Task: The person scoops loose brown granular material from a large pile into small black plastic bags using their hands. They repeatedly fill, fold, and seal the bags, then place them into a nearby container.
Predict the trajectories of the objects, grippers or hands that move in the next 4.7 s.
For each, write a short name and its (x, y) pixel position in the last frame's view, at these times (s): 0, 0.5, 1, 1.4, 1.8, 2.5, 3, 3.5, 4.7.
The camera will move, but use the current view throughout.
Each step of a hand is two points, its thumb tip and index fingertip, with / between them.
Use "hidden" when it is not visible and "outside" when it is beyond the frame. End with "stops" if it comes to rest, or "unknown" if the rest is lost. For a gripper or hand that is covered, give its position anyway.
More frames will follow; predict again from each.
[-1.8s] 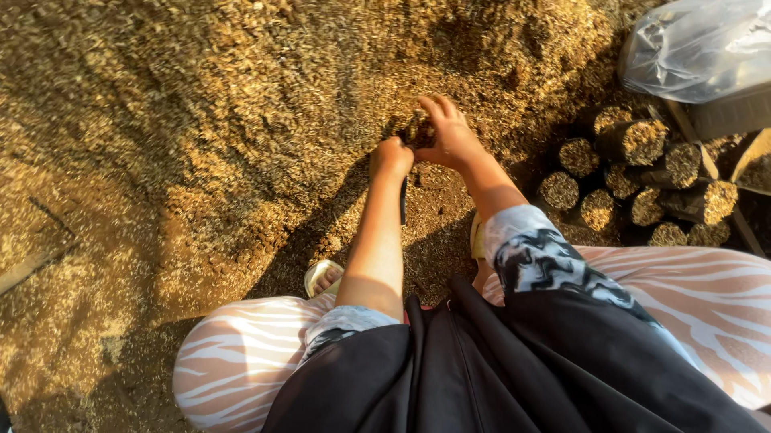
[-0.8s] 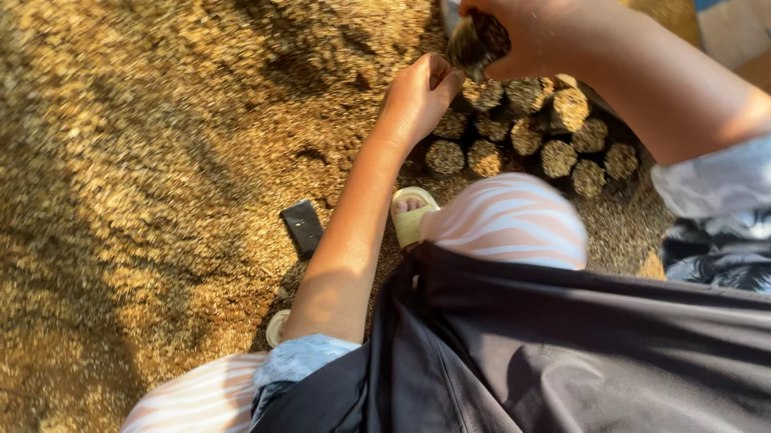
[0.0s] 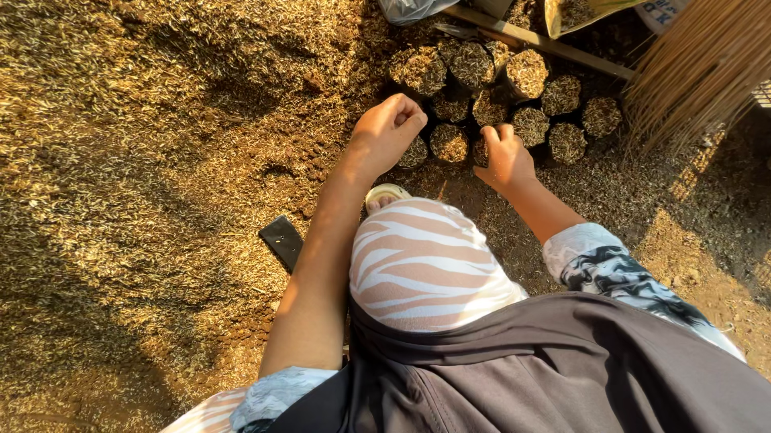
small black plastic bag: hidden hidden hidden hidden hidden (241, 258) (239, 259) (228, 259) (223, 222)
stack of flat black plastic bags: (283, 243) (283, 243) (283, 243) (283, 243) (270, 276) (223, 297) (204, 325) (168, 358) outside
left hand: (423, 118)/(421, 118) (404, 123)/(399, 126) (257, 179)/(263, 185) (234, 247)/(236, 250) (244, 252)/(245, 253) (224, 257)/(244, 257) (222, 258)/(236, 249) (229, 257)/(237, 256) (237, 233)/(215, 234)
right hand: (479, 173)/(484, 134) (459, 141)/(479, 111) unknown

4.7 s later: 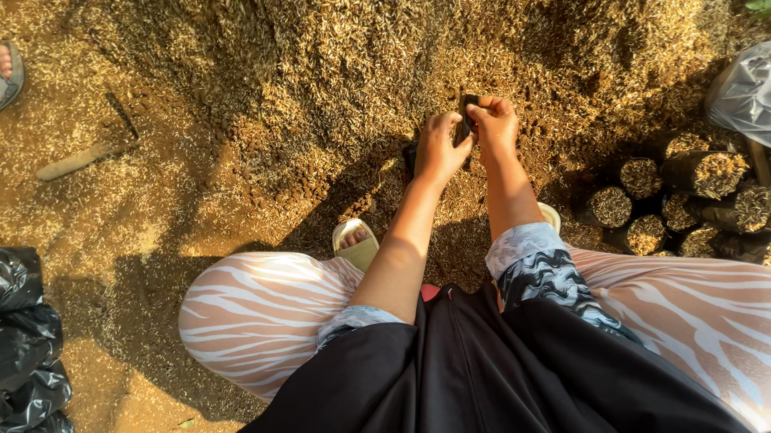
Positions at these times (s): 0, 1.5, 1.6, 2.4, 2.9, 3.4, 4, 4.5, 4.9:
small black plastic bag: (465, 118) (469, 115) (469, 115) (452, 107) (450, 112) (462, 106) (466, 111) (487, 99) (475, 107)
left hand: (470, 137)/(456, 120) (459, 126)/(454, 135) (458, 122)/(454, 134) (435, 107)/(436, 119) (443, 116)/(439, 118) (449, 103)/(445, 105) (436, 118)/(438, 111) (455, 85)/(449, 98) (451, 97)/(448, 113)
right hand: (472, 108)/(481, 104) (481, 104)/(483, 104) (482, 104)/(485, 103) (475, 108)/(486, 90) (463, 109)/(473, 88) (471, 114)/(479, 100) (488, 117)/(490, 109) (500, 115)/(499, 102) (487, 118)/(481, 108)

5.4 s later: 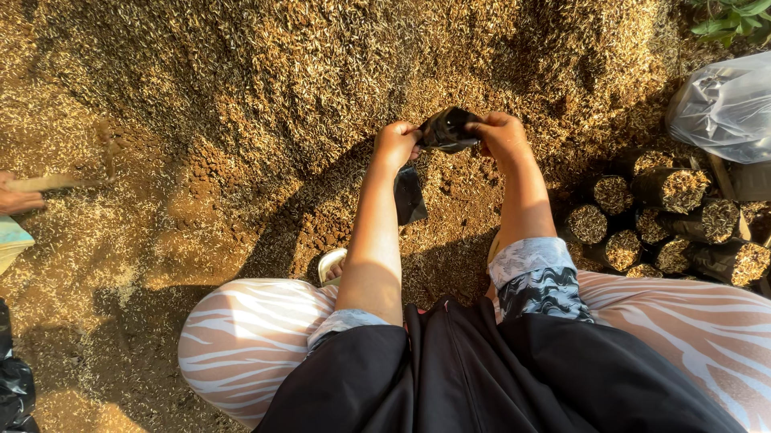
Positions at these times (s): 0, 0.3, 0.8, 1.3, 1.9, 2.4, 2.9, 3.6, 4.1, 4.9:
small black plastic bag: (449, 130) (445, 121) (454, 130) (470, 123) (450, 133) (452, 130) (466, 122) (430, 107) (431, 110) (446, 125)
left hand: (418, 132)/(422, 136) (415, 128)/(415, 136) (429, 128)/(429, 124) (436, 141)/(445, 141) (441, 104)/(428, 117) (434, 112)/(434, 116) (466, 145)/(462, 115) (414, 96)/(411, 101) (418, 97)/(416, 102) (434, 112)/(431, 118)
right hand: (474, 125)/(472, 126) (475, 90)/(474, 107) (459, 109)/(459, 122) (486, 95)/(468, 107) (432, 153)/(424, 140) (477, 112)/(454, 126) (488, 105)/(461, 109) (436, 192)/(429, 177) (492, 121)/(481, 112) (467, 139)/(498, 111)

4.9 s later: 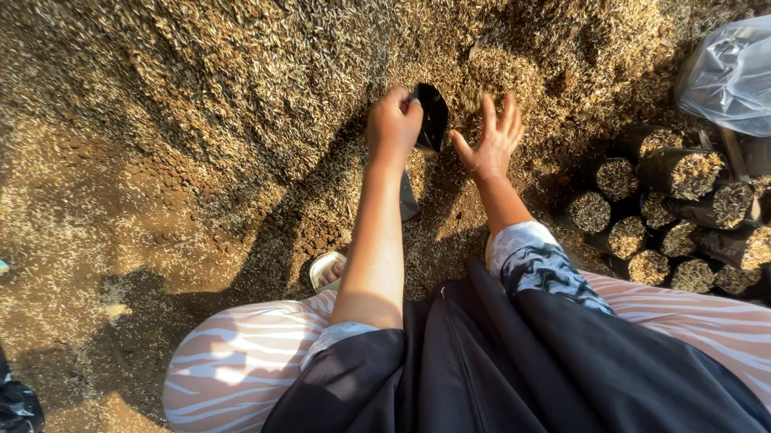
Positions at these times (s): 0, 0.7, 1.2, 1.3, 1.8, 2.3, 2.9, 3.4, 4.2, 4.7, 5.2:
small black plastic bag: (430, 117) (452, 136) (451, 141) (453, 142) (456, 134) (450, 130) (449, 148) (438, 136) (444, 147) stops
left hand: (415, 103)/(414, 111) (438, 129)/(433, 133) (433, 136)/(431, 136) (434, 137)/(431, 135) (431, 141)/(430, 142) (437, 138)/(433, 146) (413, 124)/(427, 143) (432, 174)/(426, 175) (436, 156)/(424, 171) (426, 150)/(423, 156) (426, 154)/(423, 154)
right hand: (456, 127)/(488, 93) (487, 91)/(490, 83) (458, 124)/(454, 113) (468, 128)/(470, 117) (474, 111)/(480, 111) (459, 106)/(476, 73) (441, 135)/(445, 131) (468, 132)/(477, 117) (483, 150)/(486, 115) (470, 132)/(469, 122) (429, 117)/(417, 104)

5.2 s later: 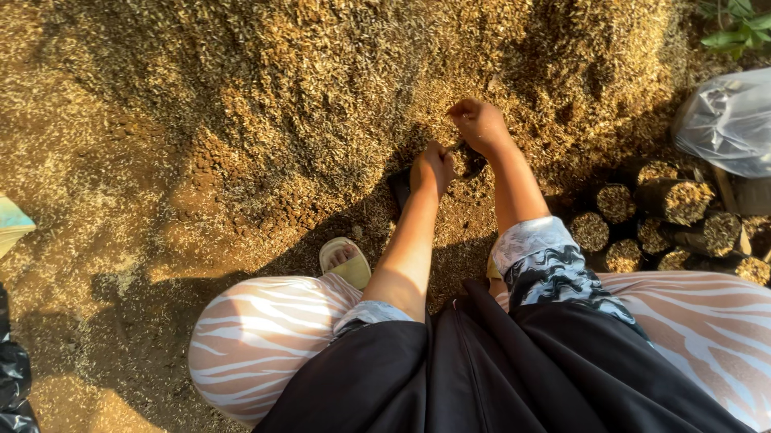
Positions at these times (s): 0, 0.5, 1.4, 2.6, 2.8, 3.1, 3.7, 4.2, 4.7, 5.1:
left hand: (447, 160)/(444, 159) (442, 166)/(440, 165) (450, 158)/(450, 162) (455, 158)/(453, 163) (451, 141)/(449, 151) (460, 149)/(452, 158) (454, 164)/(451, 171) (456, 157)/(453, 156) (456, 162)/(454, 163) (466, 164)/(453, 173)
right hand: (456, 124)/(447, 111) (406, 108)/(392, 95) (485, 164)/(467, 156) (461, 179)/(460, 171) (481, 162)/(479, 157) (492, 161)/(486, 153) (494, 168)/(492, 153) (468, 186)/(471, 169) (460, 191)/(459, 159) (495, 157)/(507, 159)

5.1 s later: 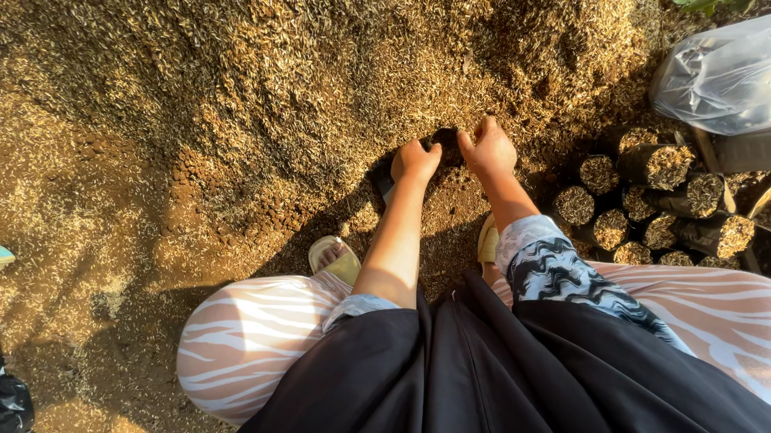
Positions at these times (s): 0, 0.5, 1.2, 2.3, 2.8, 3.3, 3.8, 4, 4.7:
small black plastic bag: (448, 146) (443, 150) (447, 145) (440, 147) (445, 146) (445, 151) (435, 150) stops
left hand: (437, 150)/(425, 160) (434, 164)/(427, 169) (439, 160)/(428, 163) (437, 160)/(430, 169) (431, 154)/(423, 157) (446, 165)/(425, 177) (429, 168)/(432, 177) (426, 173)/(429, 171) (429, 162)/(427, 165)
right hand: (465, 140)/(477, 140) (423, 112)/(436, 79) (437, 106)/(445, 89) (445, 157)/(435, 154) (443, 117)/(457, 90) (440, 118)/(443, 98) (450, 151)/(438, 143) (439, 168)/(433, 158) (451, 151)/(443, 138)

